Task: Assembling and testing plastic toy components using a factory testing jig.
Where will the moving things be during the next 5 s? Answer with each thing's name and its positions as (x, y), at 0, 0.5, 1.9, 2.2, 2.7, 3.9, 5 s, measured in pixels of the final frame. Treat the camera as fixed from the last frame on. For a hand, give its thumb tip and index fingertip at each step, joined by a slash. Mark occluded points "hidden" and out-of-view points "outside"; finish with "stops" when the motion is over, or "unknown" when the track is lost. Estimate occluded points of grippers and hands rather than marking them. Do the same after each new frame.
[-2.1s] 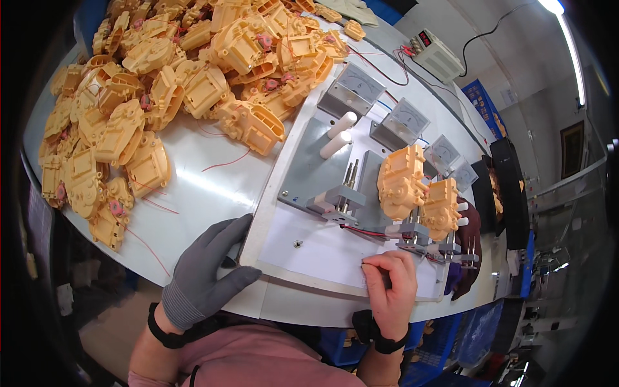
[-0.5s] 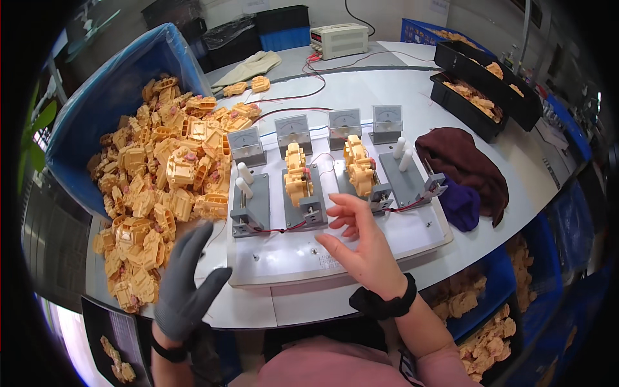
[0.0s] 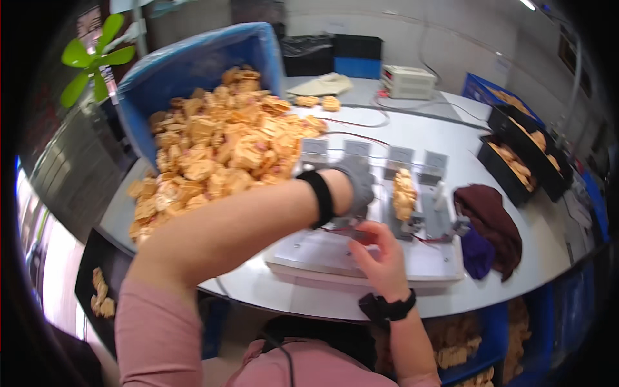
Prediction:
yellow plastic toy gearbox: (244, 186) (159, 184) hidden hidden hidden hidden hidden
left hand: (347, 203)/(353, 201) (154, 199)/(155, 172) (347, 285)/(358, 269) (348, 284)/(357, 270) (352, 285)/(361, 272) (337, 279)/(348, 267) (346, 282)/(357, 268)
right hand: (351, 245)/(358, 227) (362, 249)/(370, 227) (396, 261)/(399, 256) (396, 264)/(399, 257) (399, 266)/(401, 259) (391, 260)/(395, 256) (396, 264)/(401, 259)

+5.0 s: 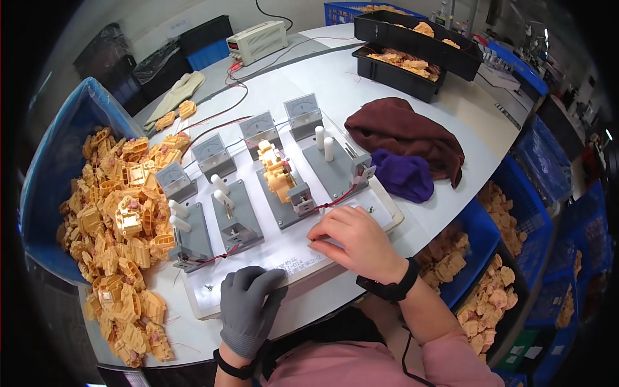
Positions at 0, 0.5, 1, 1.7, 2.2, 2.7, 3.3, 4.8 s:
right hand: (315, 247)/(317, 238) (316, 245)/(317, 238) (317, 244)/(318, 238) (318, 243)/(320, 238) (318, 239)/(320, 235) (318, 241)/(320, 234) (310, 229)/(315, 195) (335, 206)/(331, 174)

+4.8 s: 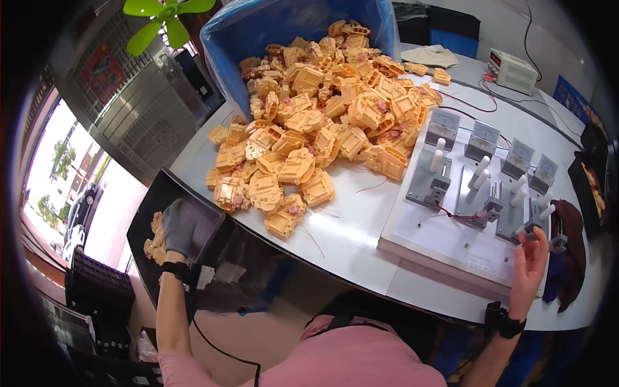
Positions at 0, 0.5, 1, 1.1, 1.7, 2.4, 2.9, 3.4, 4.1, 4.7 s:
yellow plastic toy gearbox: (285, 217) (334, 215) (331, 232) (335, 237) (363, 259) (386, 261) (360, 218) (352, 155) (436, 129) (438, 155)
yellow plastic toy gearbox: (265, 191) (300, 192) (312, 212) stops
yellow plastic toy gearbox: (317, 188) (344, 179) (356, 180) stops
left hand: (196, 220)/(184, 202) (335, 232)/(329, 195) (328, 246)/(334, 223) (332, 252)/(336, 227) (358, 279)/(363, 248) (374, 244)/(386, 225) (332, 217)/(350, 212) (339, 183)/(334, 148) (409, 133)/(430, 129) (419, 180)/(463, 159)
right hand: (520, 250)/(535, 228) (528, 249)/(541, 229) (392, 282)/(392, 256) (367, 283)/(365, 255) (374, 276)/(383, 240) (390, 263)/(394, 233) (430, 215)/(439, 200) (428, 212)/(434, 190) (416, 218)/(420, 201) (419, 219)/(424, 201)

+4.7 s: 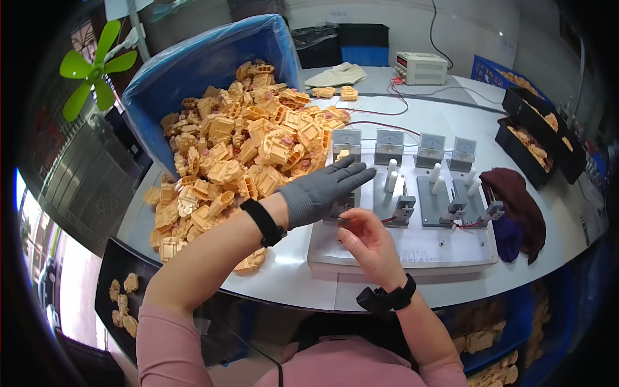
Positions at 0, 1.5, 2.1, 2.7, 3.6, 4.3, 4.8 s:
yellow plastic toy gearbox: (251, 259) (257, 247) (271, 233) (301, 153) (383, 146) (395, 178) (395, 178)
yellow plastic toy gearbox: (237, 224) (237, 224) (237, 224) hidden hidden hidden (246, 234)
left hand: (335, 200)/(371, 169) (236, 252)/(252, 228) (248, 236)/(260, 216) (270, 146)/(294, 149) (391, 153)/(382, 121) (354, 185)/(359, 151) (255, 254)/(244, 229)
right hand: (340, 236)/(341, 218) (415, 224)/(422, 207) (412, 222)/(417, 203) (400, 227)/(405, 206) (391, 233)/(395, 218) (410, 228)/(425, 205) (408, 231)/(418, 211)

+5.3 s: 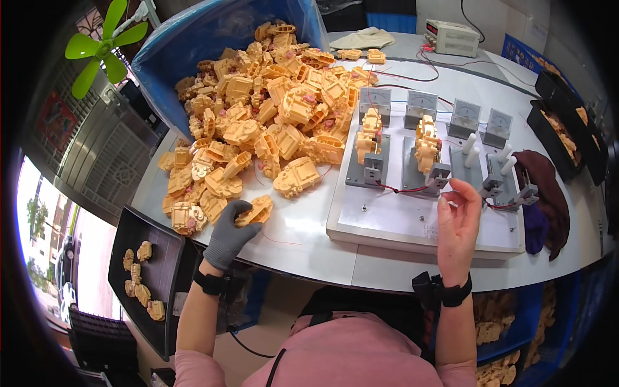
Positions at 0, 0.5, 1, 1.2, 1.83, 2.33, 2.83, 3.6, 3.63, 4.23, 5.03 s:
yellow plastic toy gearbox: (254, 211) (313, 255) (376, 250) (373, 257) (386, 199) (474, 105) (474, 152) stops
left hand: (257, 225)/(248, 208) (295, 277)/(292, 243) (388, 291)/(380, 205) (379, 294)/(389, 225) (349, 174)/(388, 187) (481, 125)/(463, 86) (476, 161)/(468, 136) (323, 234)/(324, 214) (328, 233)/(329, 213) (357, 224)/(361, 210) (352, 221)/(356, 210)
right hand: (441, 203)/(454, 182) (366, 263)/(363, 219) (404, 268)/(408, 208) (407, 282)/(410, 215) (480, 199)/(486, 184) (475, 202)/(480, 194) (473, 204)/(478, 196) (474, 222)/(478, 216) (473, 223)/(477, 216) (476, 232)/(479, 226) (471, 231)/(474, 224)

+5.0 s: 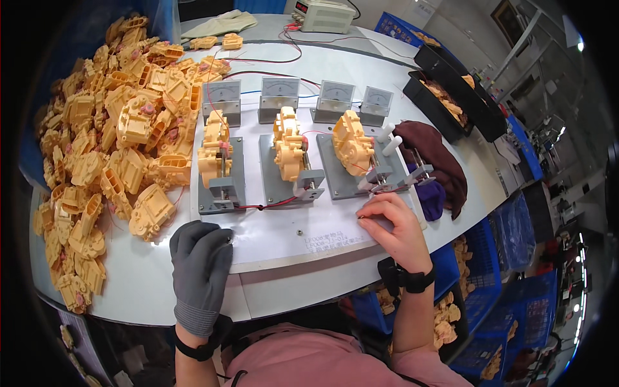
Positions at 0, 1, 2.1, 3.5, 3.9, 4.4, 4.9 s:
left hand: (224, 252)/(223, 238) (216, 242)/(212, 229) (218, 248)/(217, 236) (223, 251)/(224, 236) (230, 250)/(228, 234) stops
right hand: (363, 224)/(364, 215) (348, 219)/(351, 214) (358, 224)/(361, 219) unknown

